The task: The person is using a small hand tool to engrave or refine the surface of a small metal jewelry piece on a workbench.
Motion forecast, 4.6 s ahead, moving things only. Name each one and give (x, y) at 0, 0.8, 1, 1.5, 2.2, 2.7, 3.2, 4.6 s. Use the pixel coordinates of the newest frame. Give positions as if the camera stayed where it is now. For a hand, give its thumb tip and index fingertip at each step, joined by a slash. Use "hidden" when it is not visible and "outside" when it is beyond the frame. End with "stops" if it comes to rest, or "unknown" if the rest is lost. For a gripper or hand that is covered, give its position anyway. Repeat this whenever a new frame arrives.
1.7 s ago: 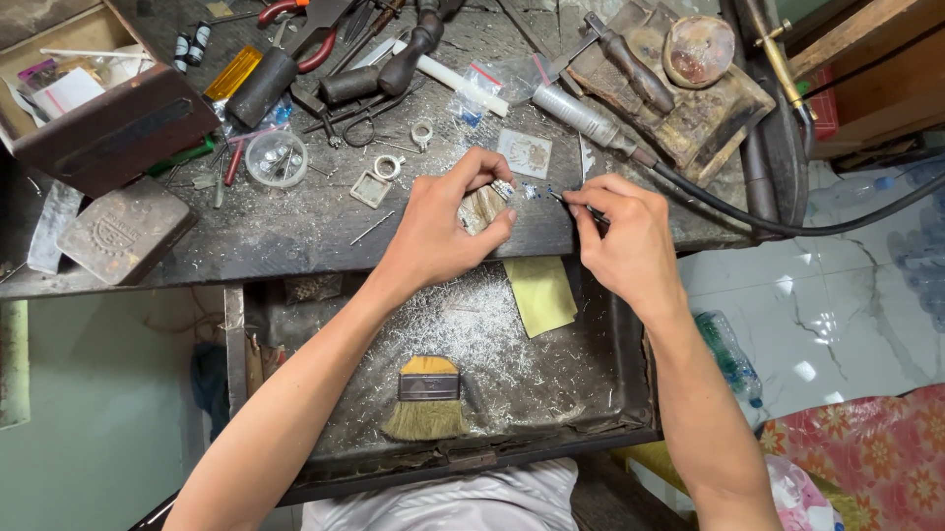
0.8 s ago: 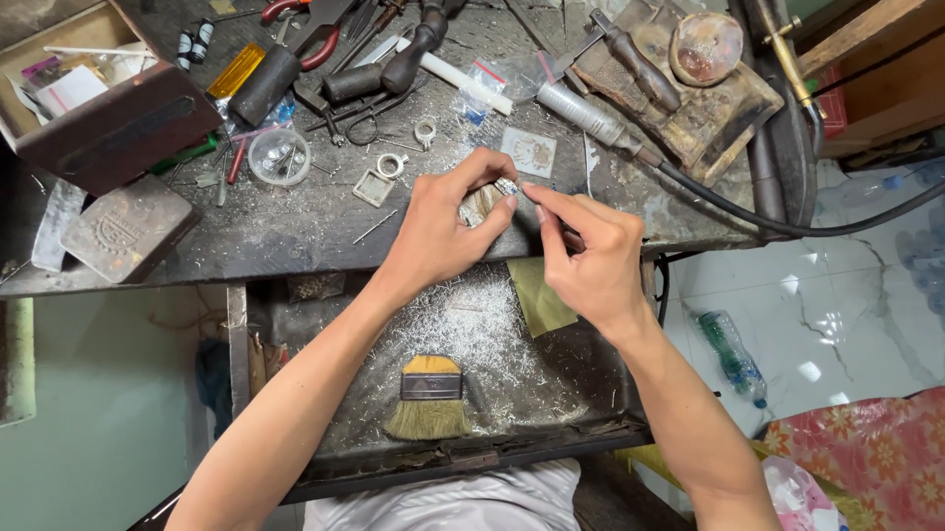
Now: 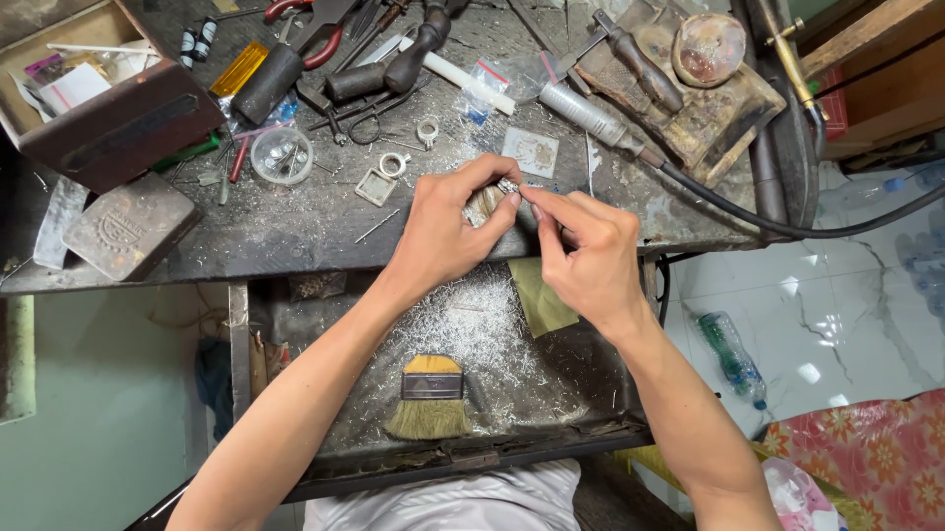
small dark pointed hand tool: (561, 230) (563, 229) (565, 230) (569, 212) (575, 189) (556, 178) (597, 224) (581, 243)
right hand: (545, 205)/(523, 199) (545, 206)/(521, 200) (546, 205)/(517, 200) (548, 203)/(531, 219) (581, 188)/(558, 173) (575, 175)/(547, 166) (596, 217)/(575, 208) (560, 217)/(539, 206)

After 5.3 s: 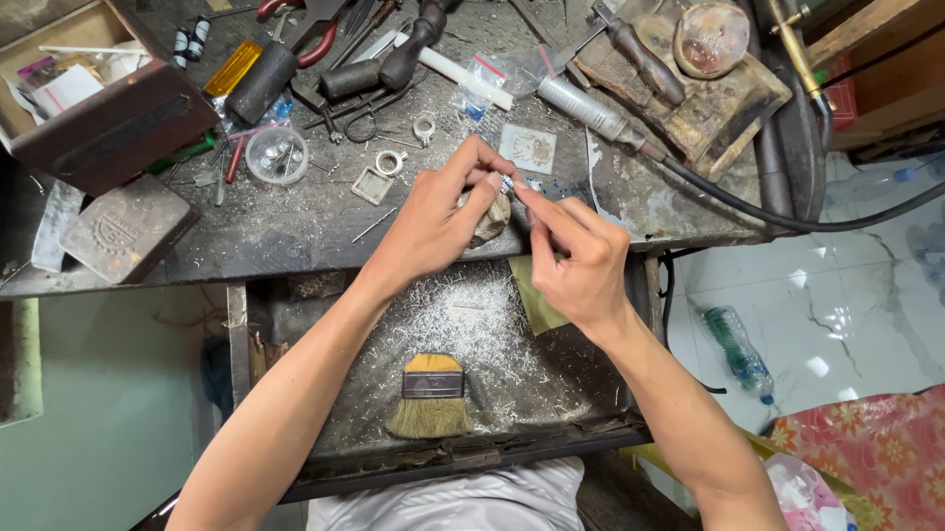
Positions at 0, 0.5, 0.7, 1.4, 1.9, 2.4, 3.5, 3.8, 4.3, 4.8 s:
small dark pointed hand tool: (551, 240) (549, 240) (548, 240) (549, 243) hidden hidden (559, 172) (579, 182) (585, 201) (579, 201)
left hand: (493, 179)/(513, 173) (496, 190)/(517, 168) (502, 204)/(514, 176) stops
right hand: (542, 212)/(514, 193) (543, 214)/(513, 194) (544, 212)/(512, 195) (539, 213)/(511, 202) (532, 214)/(505, 213) (519, 216)/(505, 225) (576, 166)/(547, 161) (590, 184)/(559, 160) (592, 203)/(571, 192) (583, 196)/(568, 190)

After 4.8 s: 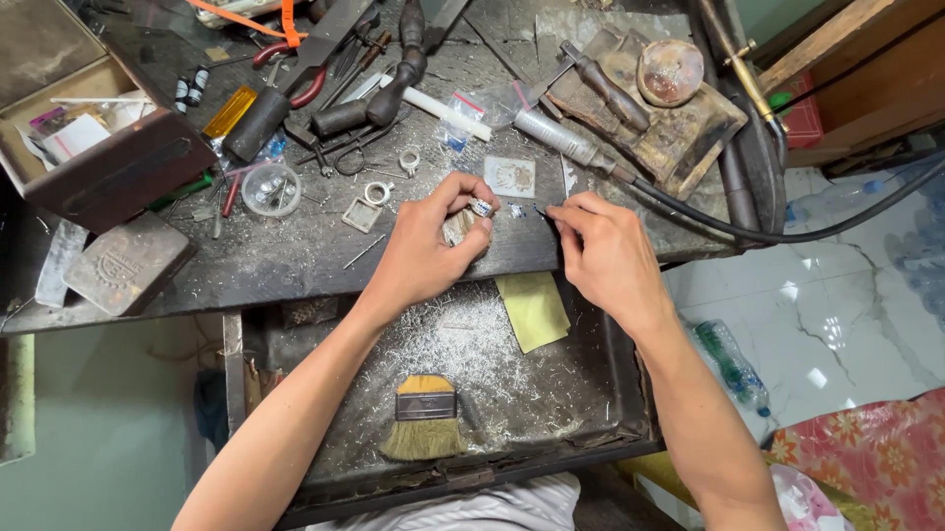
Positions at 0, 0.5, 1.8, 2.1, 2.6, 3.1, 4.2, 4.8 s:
small dark pointed hand tool: (558, 224) (561, 220) (534, 240) (527, 242) (528, 247) (527, 249) (532, 246) (553, 255)
right hand: (561, 219)/(547, 214) (567, 216)/(549, 210) (544, 239)/(523, 233) (536, 240)/(516, 237) (537, 246)/(519, 244) (532, 247)/(517, 244) (541, 245)/(520, 239) (536, 228)/(516, 222)

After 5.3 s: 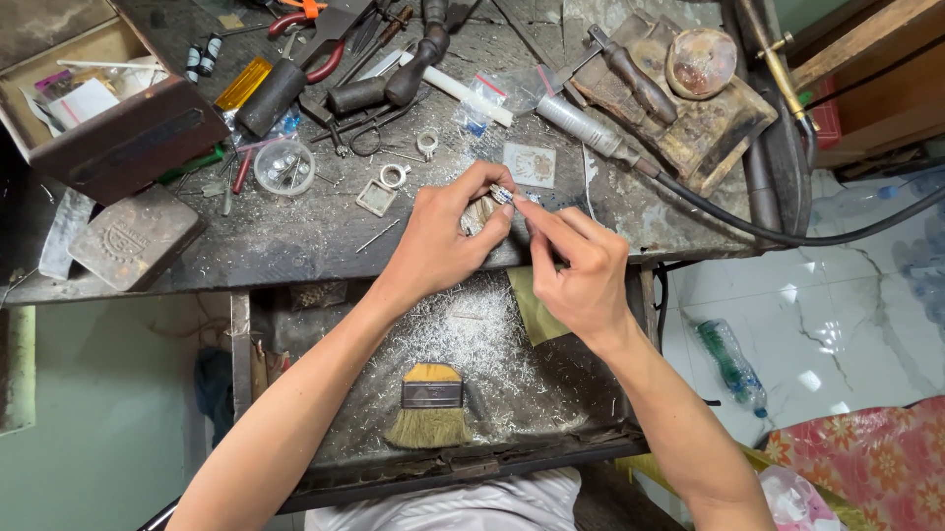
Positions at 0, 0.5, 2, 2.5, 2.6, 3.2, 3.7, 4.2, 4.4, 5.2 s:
small dark pointed hand tool: (552, 249) (551, 248) (549, 244) (560, 241) (579, 234) (555, 186) (584, 220) stops
right hand: (543, 223)/(514, 207) (542, 222)/(512, 206) (535, 218)/(508, 218) (543, 221)/(516, 215) (563, 219)/(542, 206) (572, 185)/(544, 175) (585, 215)/(562, 205) stops

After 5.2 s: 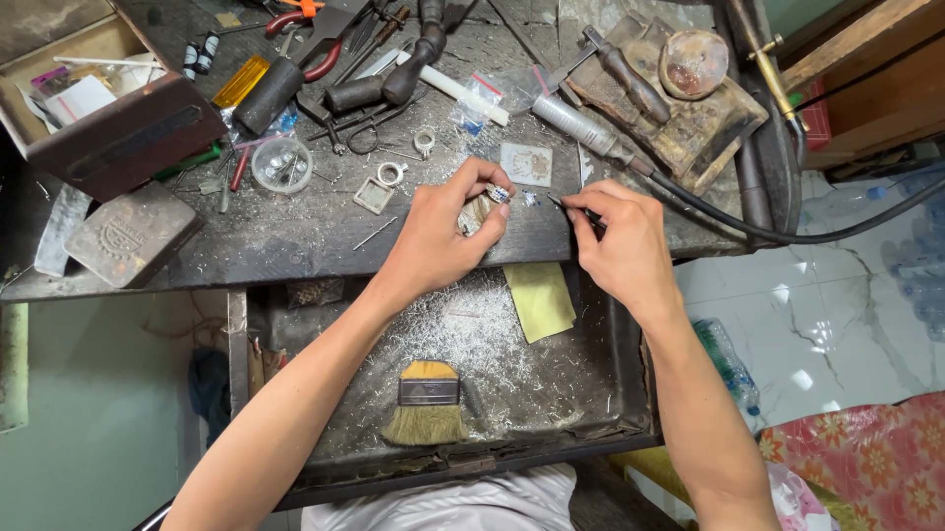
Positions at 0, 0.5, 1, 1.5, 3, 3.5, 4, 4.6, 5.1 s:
small dark pointed hand tool: (579, 211) (579, 210) (577, 210) (556, 183) (579, 213) (579, 211) (579, 212) (562, 241) (551, 243)
right hand: (576, 209)/(563, 203) (575, 211)/(564, 204) (581, 209)/(576, 201) (562, 184)/(540, 176) (576, 208)/(563, 202) (574, 208)/(562, 202) (576, 210)/(564, 203) (541, 216)/(522, 203) (538, 218)/(514, 208)

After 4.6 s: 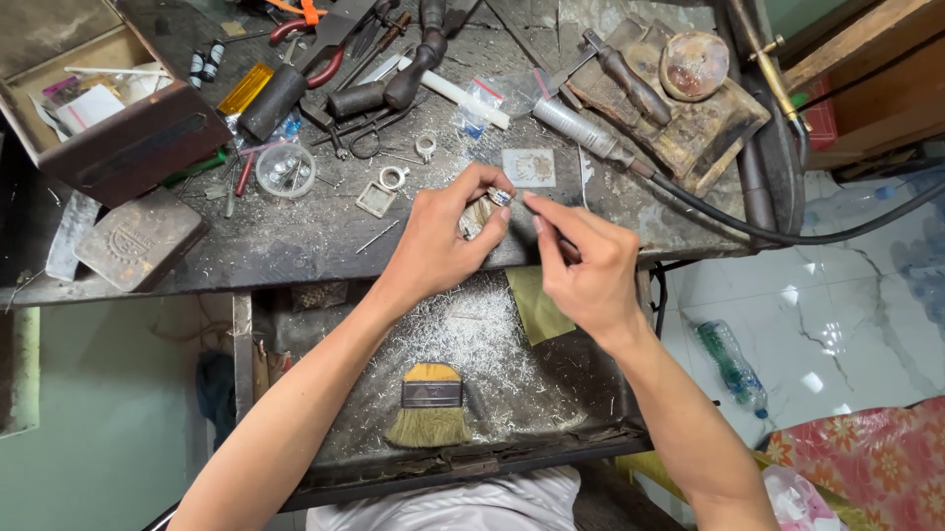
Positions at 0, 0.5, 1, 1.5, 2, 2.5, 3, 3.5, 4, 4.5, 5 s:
small dark pointed hand tool: (563, 243) (551, 246) (552, 250) (551, 251) (552, 249) (552, 248) (543, 237) (554, 219) (565, 202) (554, 182) (588, 216)
right hand: (541, 218)/(522, 205) (538, 221)/(515, 210) (538, 221)/(512, 208) (536, 220)/(511, 208) (537, 222)/(510, 210) (535, 221)/(510, 214) (538, 217)/(511, 228) (546, 226)/(515, 232) (577, 198)/(553, 190) (563, 182)/(546, 176) (586, 214)/(568, 205)

